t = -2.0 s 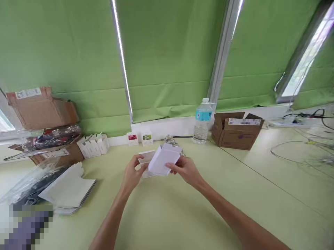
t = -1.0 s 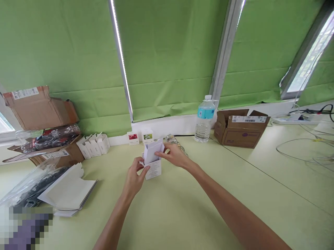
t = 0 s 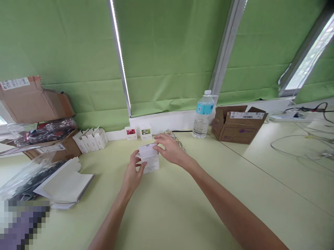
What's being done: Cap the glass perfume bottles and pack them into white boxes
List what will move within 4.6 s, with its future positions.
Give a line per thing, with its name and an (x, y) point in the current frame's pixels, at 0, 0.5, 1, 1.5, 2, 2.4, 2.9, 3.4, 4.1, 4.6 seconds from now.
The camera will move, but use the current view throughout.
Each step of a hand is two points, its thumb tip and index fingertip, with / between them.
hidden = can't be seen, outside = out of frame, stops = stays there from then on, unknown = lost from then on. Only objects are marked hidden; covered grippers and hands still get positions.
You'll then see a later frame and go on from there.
small white perfume box: (150, 163) (150, 161) (141, 156) stops
round glass perfume bottle: hidden hidden (179, 153) (180, 152) (180, 156) (173, 164) (160, 171) (157, 170) stops
gold bottle cap: hidden hidden (179, 160) (179, 160) (179, 160) (178, 173) (177, 176) (177, 176) (177, 176) hidden
tiny gold spray nozzle: hidden hidden hidden hidden hidden hidden hidden (184, 169) (165, 159) (156, 162)
left hand: (146, 162)/(140, 151) (149, 167)/(144, 155) (140, 165)/(139, 157) (141, 165)/(135, 155) (142, 163)/(141, 160) (156, 174)/(157, 170) (159, 175)/(158, 168) (156, 173)/(155, 168) stops
right hand: (154, 148)/(153, 149) (155, 155)/(153, 155) (185, 140)/(181, 140) (184, 155)/(181, 147) (184, 159)/(183, 155) (180, 169)/(177, 164) (167, 174)/(163, 168) (183, 167)/(182, 167) (167, 161)/(165, 160) (158, 163)/(154, 164)

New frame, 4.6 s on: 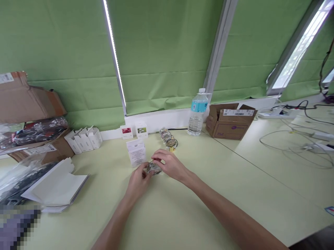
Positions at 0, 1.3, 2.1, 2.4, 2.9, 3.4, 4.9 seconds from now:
small white perfume box: (137, 154) (137, 154) (137, 154) (137, 154) (137, 154) (137, 154) (153, 166)
round glass perfume bottle: (153, 168) (153, 168) (153, 169) (152, 168) (154, 168) (155, 168) (156, 160)
gold bottle cap: hidden (173, 173) (155, 159) (154, 159) (154, 160) (155, 161) (162, 155)
left hand: (152, 172)/(151, 166) (153, 172)/(152, 167) (153, 172)/(152, 166) (152, 172)/(152, 166) (153, 172)/(153, 167) (134, 157)/(130, 145) (150, 170)/(148, 161)
right hand: (155, 161)/(150, 162) (168, 167)/(168, 166) (156, 160)/(153, 156) (156, 162)/(152, 160) (158, 169)/(154, 155) (157, 170)/(155, 165) (162, 165)/(161, 157)

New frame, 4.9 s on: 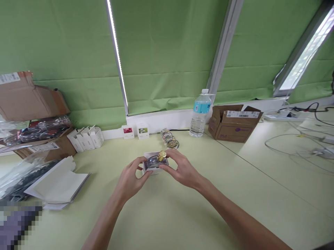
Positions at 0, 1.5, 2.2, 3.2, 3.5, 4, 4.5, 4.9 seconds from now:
round glass perfume bottle: (156, 161) (153, 164) (149, 165) (152, 162) (152, 161) hidden hidden hidden
gold bottle cap: (162, 156) (159, 160) hidden (156, 161) (156, 160) (156, 161) hidden hidden
left hand: (150, 171)/(148, 161) (150, 171)/(151, 161) (149, 170)/(152, 161) (149, 169)/(145, 159) (149, 168)/(147, 162) (148, 167)/(151, 162) (147, 163)/(147, 159) (144, 164)/(147, 158)
right hand: (162, 166)/(161, 158) (158, 165)/(154, 158) (155, 166)/(152, 166) (164, 161)/(158, 158) (163, 164)/(158, 162) (165, 163)/(160, 160) (163, 162)/(158, 153) (162, 164)/(156, 157)

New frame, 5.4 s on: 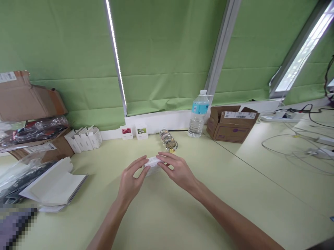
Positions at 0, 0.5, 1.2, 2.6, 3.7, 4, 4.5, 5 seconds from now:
small white perfume box: (152, 165) (152, 165) (151, 165) (143, 165) (128, 133) stops
left hand: (147, 169)/(149, 161) (146, 170)/(149, 161) (145, 171)/(149, 161) (144, 171)/(138, 160) (128, 138)/(123, 135) (122, 141)/(119, 138) (97, 142)/(93, 133) (97, 140)/(94, 138)
right hand: (161, 164)/(155, 157) (162, 163)/(155, 158) (161, 166)/(155, 160) (151, 173)/(149, 165) (153, 174)/(148, 168) (152, 173)/(148, 169) (151, 174)/(148, 171) (151, 175)/(147, 172)

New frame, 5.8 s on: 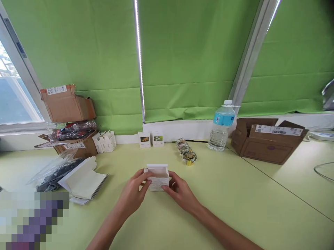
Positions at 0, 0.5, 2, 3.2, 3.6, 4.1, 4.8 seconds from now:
small white perfume box: (157, 179) (160, 172) (160, 166) (160, 166) (160, 166) (160, 166) (165, 187)
white folded cardboard insert: (85, 182) (85, 182) (97, 164) (155, 188) (157, 188) (169, 176) (177, 162)
left hand: (150, 181)/(157, 175) (137, 175)/(139, 172) (81, 161)/(82, 157) (147, 194)/(148, 180) (149, 183)/(144, 168) (147, 179)/(145, 166) (160, 182)/(158, 170)
right hand: (165, 187)/(163, 174) (166, 181)/(164, 173) (168, 199)/(173, 204) (166, 199)/(159, 192) (173, 185)/(164, 188) (180, 174)/(176, 173) (189, 167)/(186, 159)

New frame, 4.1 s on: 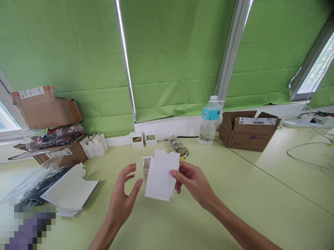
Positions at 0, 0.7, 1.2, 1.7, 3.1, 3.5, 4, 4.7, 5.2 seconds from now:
small white perfume box: (147, 167) (159, 186) (164, 191) (165, 190) (167, 190) (166, 190) (165, 187) (146, 171) (141, 166)
white folded cardboard insert: (162, 175) (169, 160) (167, 165) (168, 167) (169, 168) (165, 172) (163, 175) hidden hidden
left hand: (140, 181)/(137, 167) (154, 182)/(151, 170) (157, 186)/(150, 174) (157, 188)/(154, 176) (158, 189)/(160, 182) (158, 189)/(155, 179) (157, 187)/(153, 172) (143, 177)/(140, 168) (139, 176)/(136, 167)
right hand: (173, 172)/(169, 171) (181, 164)/(178, 156) (178, 167)/(175, 159) (178, 167)/(178, 152) (182, 166)/(180, 168) (176, 170)/(176, 173) (175, 180)/(172, 182) (194, 156)/(191, 152) (186, 153)/(183, 148)

